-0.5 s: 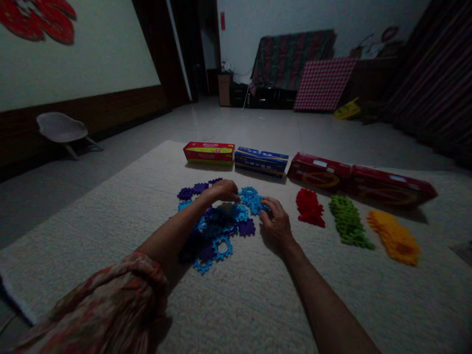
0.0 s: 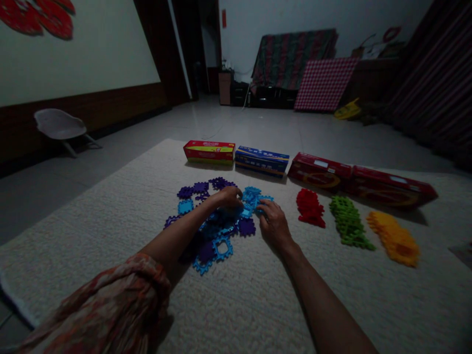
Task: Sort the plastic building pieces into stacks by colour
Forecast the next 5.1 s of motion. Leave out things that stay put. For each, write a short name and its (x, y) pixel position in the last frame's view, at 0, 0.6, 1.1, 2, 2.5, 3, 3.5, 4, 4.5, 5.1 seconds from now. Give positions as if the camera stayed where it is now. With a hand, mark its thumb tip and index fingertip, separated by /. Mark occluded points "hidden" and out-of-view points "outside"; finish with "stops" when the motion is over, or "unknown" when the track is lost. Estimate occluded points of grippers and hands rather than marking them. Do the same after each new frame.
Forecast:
light blue solid square piece: (185, 206) (185, 206) (187, 205) (204, 194) (223, 195) (221, 191) (231, 191) (263, 200) hidden hidden
light blue toothed piece: hidden hidden (227, 220) (221, 208) (232, 191) (227, 192) (236, 193) (267, 201) hidden hidden
left hand: (240, 206)/(242, 198) (236, 195)/(241, 192) (186, 206)/(194, 197) (204, 189)/(214, 182) (223, 189)/(230, 187) (221, 184)/(226, 182) (226, 188)/(232, 185) (223, 213)/(231, 205) (214, 206)/(223, 205) (213, 204)/(220, 204)
right hand: (261, 214)/(254, 210) (259, 213)/(257, 208) (236, 219)/(230, 213) (226, 212)/(220, 204) (230, 194)/(232, 191) (224, 192)/(226, 193) (235, 191)/(239, 185) (271, 196)/(269, 189) (249, 216)/(247, 195) (245, 211)/(242, 204)

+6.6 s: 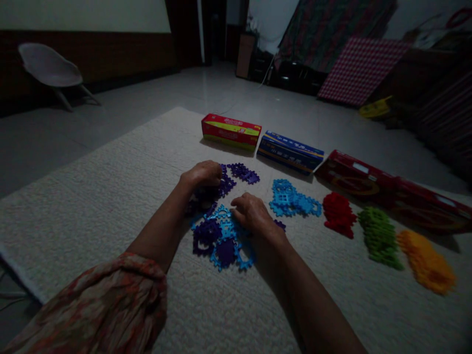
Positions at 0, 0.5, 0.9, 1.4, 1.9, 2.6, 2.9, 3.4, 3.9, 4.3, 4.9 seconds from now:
purple solid square piece: (225, 252) (225, 252) (225, 252) (225, 252) (225, 252) hidden hidden hidden (225, 225) (226, 209) (227, 206)
bunch of light blue pieces: (225, 220) (222, 215) (233, 208) (277, 196) hidden hidden hidden hidden hidden hidden hidden
left hand: (216, 183)/(216, 185) (217, 180)/(218, 184) (219, 179)/(219, 184) (221, 181)/(222, 185) (217, 209)/(222, 207) (211, 245)/(219, 230) (211, 239)/(221, 232) (214, 220)/(224, 212) (207, 185)/(210, 179) (203, 184)/(209, 176) (203, 186)/(211, 184)
right hand: (237, 207)/(233, 205) (226, 216)/(215, 209) (235, 210)/(224, 205) (278, 192)/(273, 182) (244, 227)/(237, 218) (223, 264)/(222, 243) (225, 261)/(221, 252) (227, 256)/(224, 251) (226, 223)/(223, 222) (229, 224)/(226, 210) (224, 233)/(221, 227)

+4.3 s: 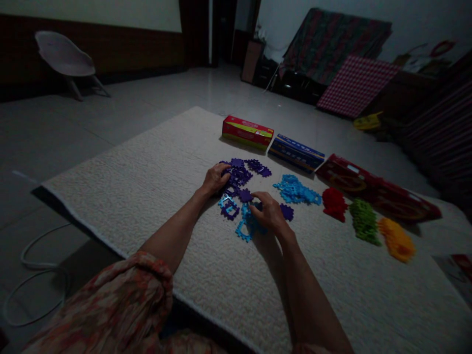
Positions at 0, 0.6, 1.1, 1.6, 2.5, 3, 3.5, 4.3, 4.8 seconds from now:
right hand: (251, 206)/(248, 195) (248, 212)/(244, 208) (261, 196)/(254, 193) (306, 195)/(306, 191) (260, 198)/(255, 197) (233, 201)/(233, 206) (237, 201)/(234, 204) (294, 183)/(295, 182) (280, 203)/(274, 202)

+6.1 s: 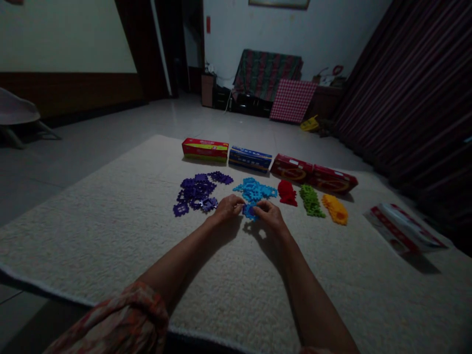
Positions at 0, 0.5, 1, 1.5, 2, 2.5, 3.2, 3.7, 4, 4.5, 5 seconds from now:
light blue square frame piece: (250, 211) (260, 194) hidden hidden hidden hidden hidden hidden hidden hidden hidden
light blue square frame piece: (251, 210) (261, 193) hidden hidden hidden hidden hidden hidden hidden hidden hidden
left hand: (241, 207)/(245, 206) (238, 214)/(240, 212) (248, 184)/(250, 180) (233, 208)/(238, 200) (252, 180)/(254, 176) (252, 189)/(255, 188) (230, 209)/(236, 198) (226, 197)/(233, 189) (250, 189)/(252, 189) (250, 179)/(251, 185) (246, 177)/(247, 183)
right hand: (251, 206)/(256, 206) (262, 189)/(265, 190) (264, 184)/(261, 183) (254, 181)/(251, 178) (257, 184)/(253, 181) (256, 190)/(252, 187) (258, 193)/(253, 188) (258, 193)/(253, 190) (259, 194)/(255, 192) (260, 197)/(254, 191) (260, 184)/(254, 184)

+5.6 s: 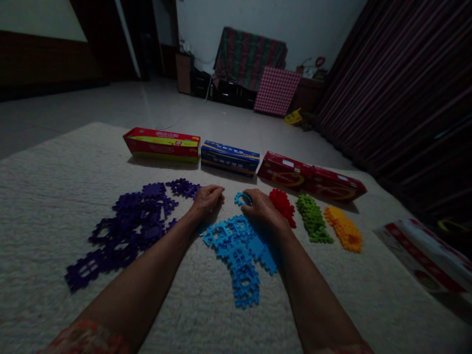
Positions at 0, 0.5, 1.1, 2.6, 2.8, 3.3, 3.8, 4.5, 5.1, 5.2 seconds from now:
light blue square frame piece: hidden hidden hidden hidden (234, 230) (232, 228) (231, 201) (228, 209) (246, 192) (246, 193)
right hand: (245, 207)/(241, 196) (250, 202)/(244, 193) (225, 224)/(222, 216) (251, 189)/(250, 187) (245, 197)/(241, 197) (233, 224)/(230, 223) (236, 203)/(235, 203) (228, 217)/(227, 208) (248, 198)/(245, 192) (248, 198)/(244, 189)

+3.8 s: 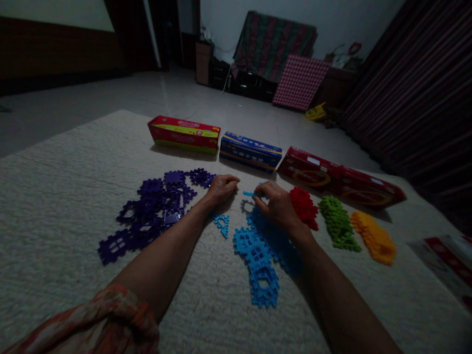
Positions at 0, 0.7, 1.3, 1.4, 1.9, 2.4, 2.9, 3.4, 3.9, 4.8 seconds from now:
light blue square frame piece: (250, 195) (246, 203) (266, 187) (265, 188) (266, 188) (266, 188) (266, 188) (266, 188) (266, 188) hidden
light blue square frame piece: hidden hidden hidden hidden hidden (257, 217) (254, 227) (260, 202) (260, 211) (267, 187)
left hand: (235, 183)/(241, 182) (235, 183)/(241, 181) (235, 184)/(240, 181) (235, 184)/(240, 181) (234, 181)/(236, 176) (246, 196)/(253, 194) (255, 211)/(263, 209) (244, 189)/(249, 184) stops
right hand: (256, 197)/(254, 198) (245, 211)/(244, 202) (268, 194)/(264, 187) (267, 194)/(264, 184) (223, 222)/(226, 214) (268, 219)/(261, 210) (265, 226)/(260, 229) (269, 205)/(267, 202) (269, 222)/(260, 214) (273, 195)/(267, 187)

